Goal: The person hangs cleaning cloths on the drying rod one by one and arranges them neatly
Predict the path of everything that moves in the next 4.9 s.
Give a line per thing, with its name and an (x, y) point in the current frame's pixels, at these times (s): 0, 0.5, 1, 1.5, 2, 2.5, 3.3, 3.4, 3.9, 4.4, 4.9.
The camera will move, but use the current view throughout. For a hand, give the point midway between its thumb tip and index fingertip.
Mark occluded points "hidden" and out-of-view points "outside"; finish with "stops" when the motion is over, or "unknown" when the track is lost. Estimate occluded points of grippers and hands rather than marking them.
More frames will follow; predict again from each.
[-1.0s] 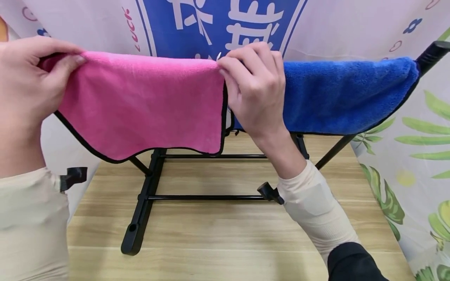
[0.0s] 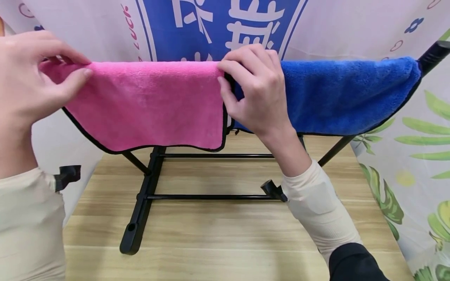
pink cloth with black trim: (146, 105) (145, 107) (143, 103) (141, 97) (142, 101) (142, 102) (141, 102) (140, 102) (140, 102) (140, 102) (136, 104)
left hand: (86, 68) (81, 67) (76, 62) (69, 42) (79, 44) (70, 57) (45, 66) (37, 70) (36, 76) (36, 79) (20, 59)
right hand: (213, 67) (212, 67) (212, 64) (215, 49) (218, 45) (218, 61) (224, 84) (223, 84) (222, 84) (223, 84) (221, 70)

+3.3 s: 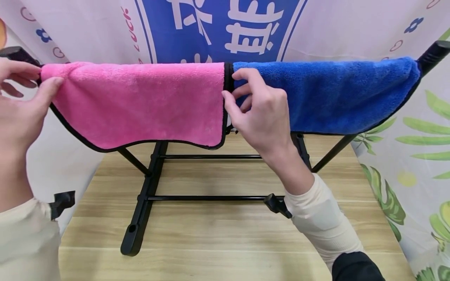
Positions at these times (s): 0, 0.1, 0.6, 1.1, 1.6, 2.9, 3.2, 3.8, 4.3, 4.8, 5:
left hand: (46, 69) (38, 73) (38, 79) (38, 81) (22, 63) unknown
right hand: (223, 85) (222, 86) (221, 86) (222, 86) (220, 71) (225, 76) (222, 74) (220, 79) (224, 79) (230, 85) (232, 93)

